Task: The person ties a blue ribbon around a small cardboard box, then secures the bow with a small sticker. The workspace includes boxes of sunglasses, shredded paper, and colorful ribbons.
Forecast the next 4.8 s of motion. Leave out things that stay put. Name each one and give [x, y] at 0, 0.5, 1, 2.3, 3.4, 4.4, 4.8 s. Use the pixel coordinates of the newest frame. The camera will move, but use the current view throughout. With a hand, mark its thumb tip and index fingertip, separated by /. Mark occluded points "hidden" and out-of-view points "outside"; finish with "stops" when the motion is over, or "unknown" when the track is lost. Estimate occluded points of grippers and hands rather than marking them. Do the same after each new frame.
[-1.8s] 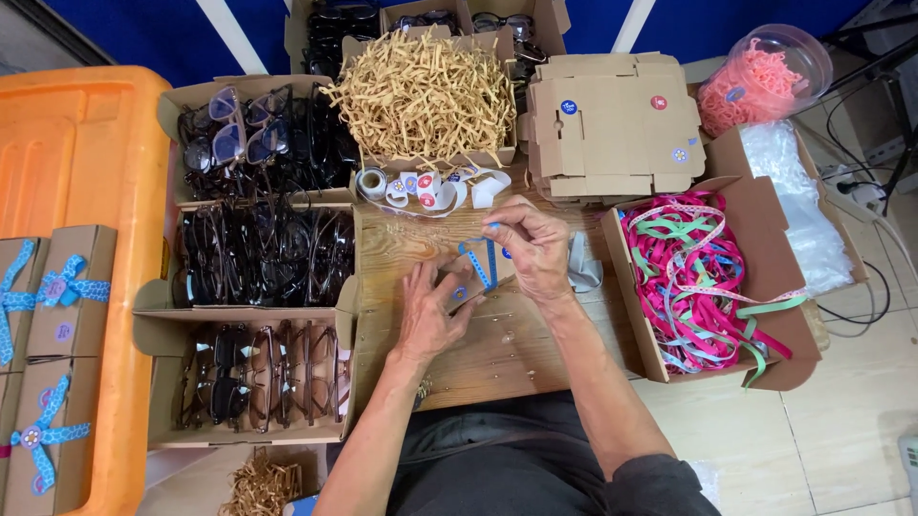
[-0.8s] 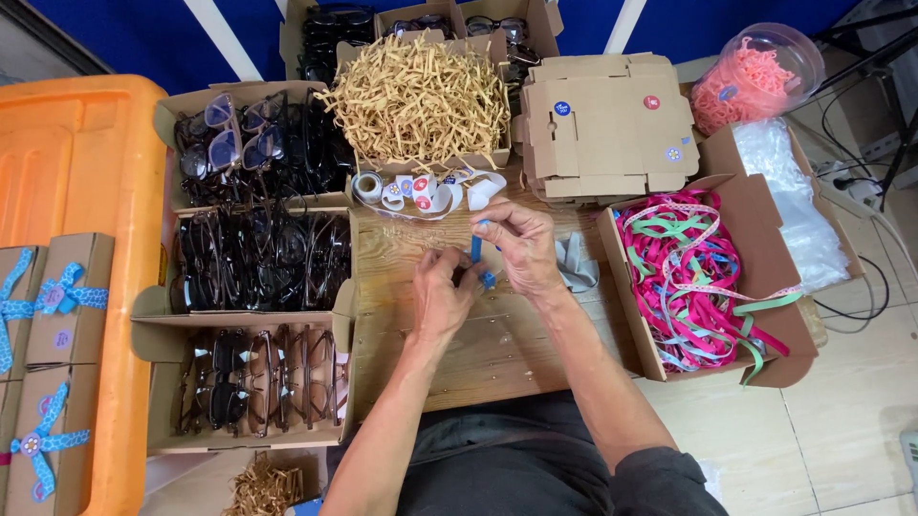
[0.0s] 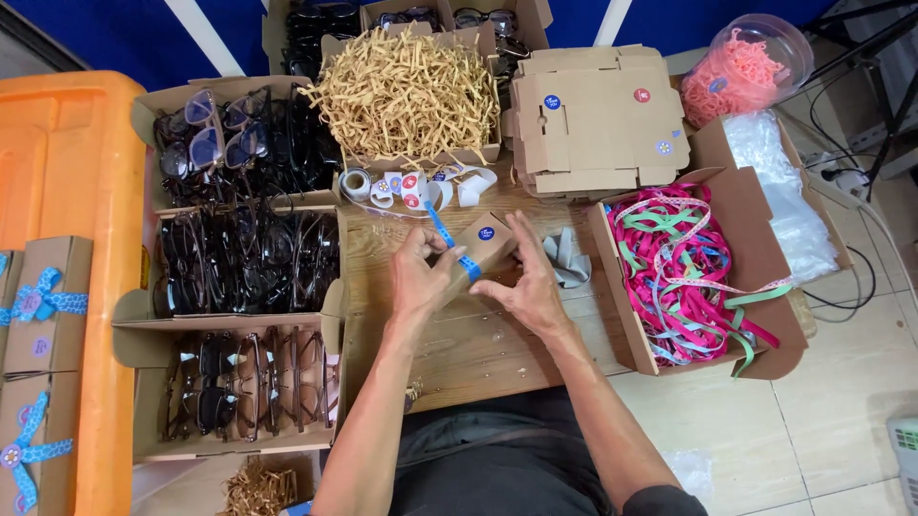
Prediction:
small cardboard gift box: [469, 255] [466, 258] [464, 254] [459, 277] [461, 289] stops
left hand: [461, 248]/[444, 247] [462, 249]/[445, 248] [455, 260]/[444, 262] [456, 263]/[440, 248] [455, 276]/[438, 251] [466, 287]/[440, 255] [457, 288]/[447, 253]
right hand: [470, 288]/[510, 215] [472, 274]/[483, 235] [477, 260]/[474, 250] [477, 245]/[478, 254] [456, 261]/[456, 264] [461, 267]/[463, 275] [461, 269]/[461, 274]

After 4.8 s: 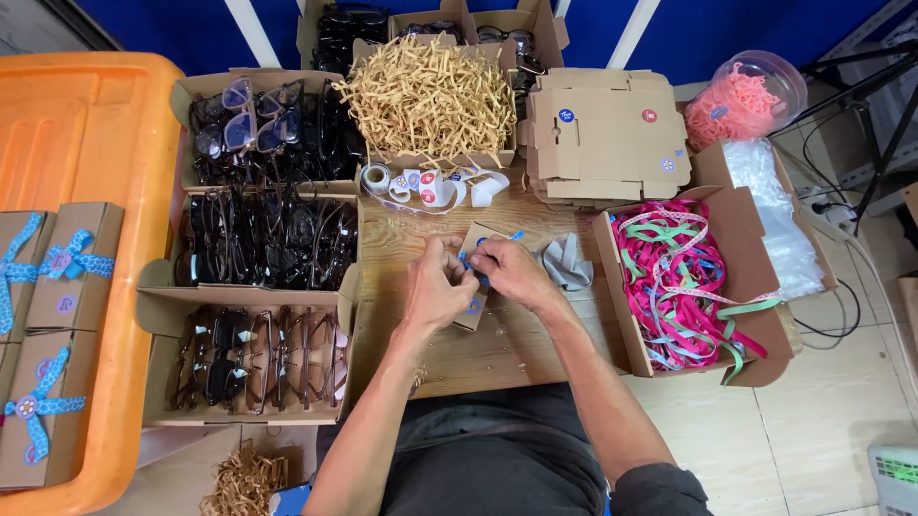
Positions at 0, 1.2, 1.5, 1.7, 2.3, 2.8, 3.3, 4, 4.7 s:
left hand: [469, 279]/[462, 245] [437, 282]/[434, 291] [440, 269]/[440, 280] [441, 255]/[441, 268] [453, 278]/[435, 275] [453, 289]/[453, 285] [443, 287]/[444, 285] [443, 269]/[454, 260] [449, 279]/[448, 273]
right hand: [473, 263]/[472, 268] [489, 274]/[482, 273] [484, 275]/[473, 277] [486, 273]/[475, 276] stops

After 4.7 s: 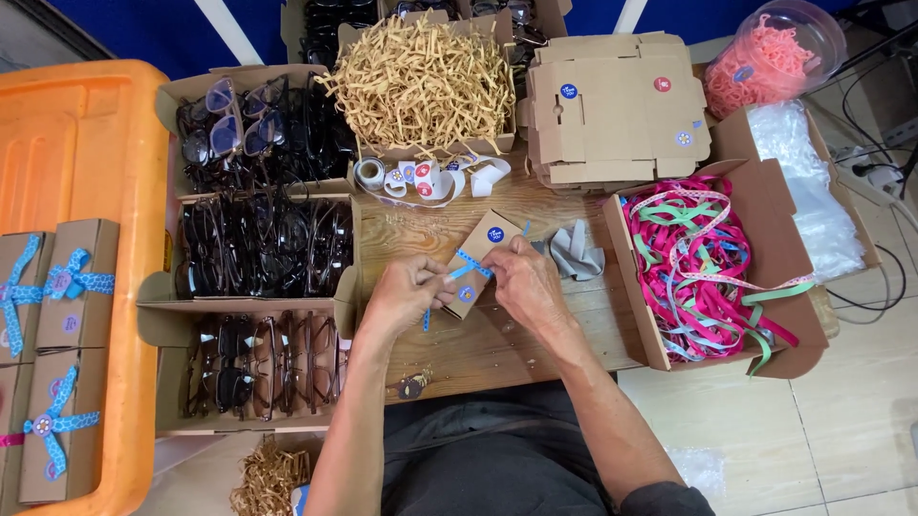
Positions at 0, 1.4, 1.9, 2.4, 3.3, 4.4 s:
left hand: [447, 278]/[447, 272] [473, 263]/[462, 244] [471, 262]/[452, 217] [472, 260]/[448, 212] [468, 265]/[457, 213] [460, 263]/[454, 247]
right hand: [494, 266]/[486, 270] [495, 265]/[485, 266] [498, 265]/[484, 266] [490, 266]/[486, 261] [486, 258]/[483, 263] [492, 269]/[496, 246]

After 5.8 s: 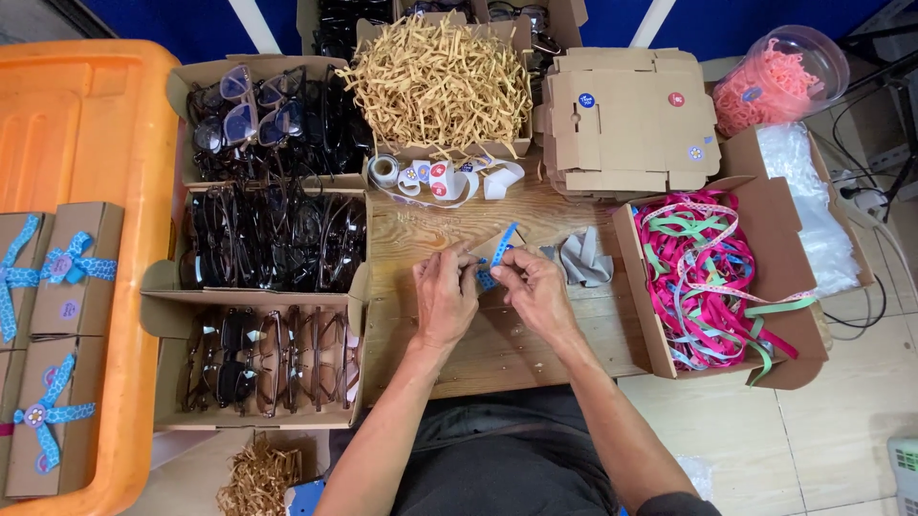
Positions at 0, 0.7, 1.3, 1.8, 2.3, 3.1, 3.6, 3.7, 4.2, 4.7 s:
left hand: [475, 263]/[474, 246] [476, 275]/[466, 247] [476, 269]/[462, 259] [466, 272]/[459, 269] [468, 276]/[465, 269] [475, 284]/[468, 276] [480, 278]/[458, 258] [479, 278]/[457, 257] [474, 282]/[450, 258] [475, 285]/[467, 245]
right hand: [494, 269]/[493, 273] [481, 257]/[481, 252] [486, 265]/[480, 264] [492, 272]/[493, 277] [490, 271]/[492, 282] [493, 266]/[488, 276] stops

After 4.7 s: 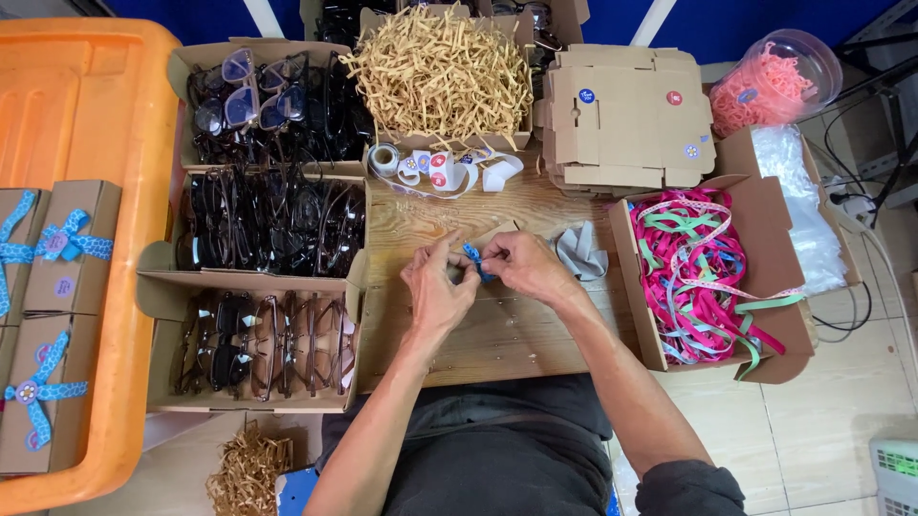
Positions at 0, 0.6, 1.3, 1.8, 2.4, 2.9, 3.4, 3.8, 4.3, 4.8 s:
blue patterned ribbon: [476, 259] [484, 260] [477, 265] [478, 270] [478, 274] [489, 275] [492, 276] [489, 279] [477, 266] [479, 261]
left hand: [473, 274]/[466, 235] [470, 271]/[469, 254] [449, 255]/[452, 250] [441, 270]/[450, 267] [464, 270]/[459, 269] [473, 269]/[482, 261] [469, 270]/[487, 262] [467, 266]/[485, 258] [456, 246]/[472, 238] [466, 254]/[462, 241]
right hand: [485, 264]/[485, 263] [493, 275]/[497, 270] [496, 261]/[499, 263] [497, 264]/[499, 263] [495, 268]/[498, 265] [493, 268]/[493, 268] [502, 277]/[505, 279] [494, 278]/[496, 281] [488, 265]/[487, 268] [494, 261]/[490, 262]

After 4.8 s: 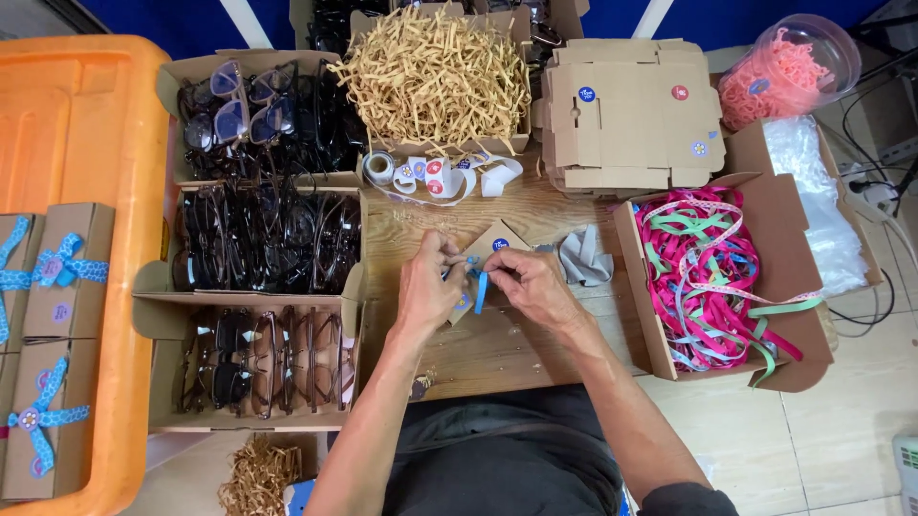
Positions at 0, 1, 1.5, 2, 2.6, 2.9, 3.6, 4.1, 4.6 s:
left hand: [463, 267]/[460, 253] [468, 271]/[464, 260] [457, 270]/[454, 253] [461, 274]/[452, 251] [459, 274]/[446, 257] [457, 275]/[446, 258] [460, 273]/[449, 258] [462, 275]/[452, 265] [450, 277]/[440, 267]
right hand: [492, 273]/[488, 274] [482, 281]/[477, 287] [472, 260]/[469, 264] [474, 257]/[475, 257] [478, 270]/[474, 266] [486, 271]/[485, 270] [480, 270]/[471, 270] [478, 270]/[478, 274] [488, 272]/[480, 282]

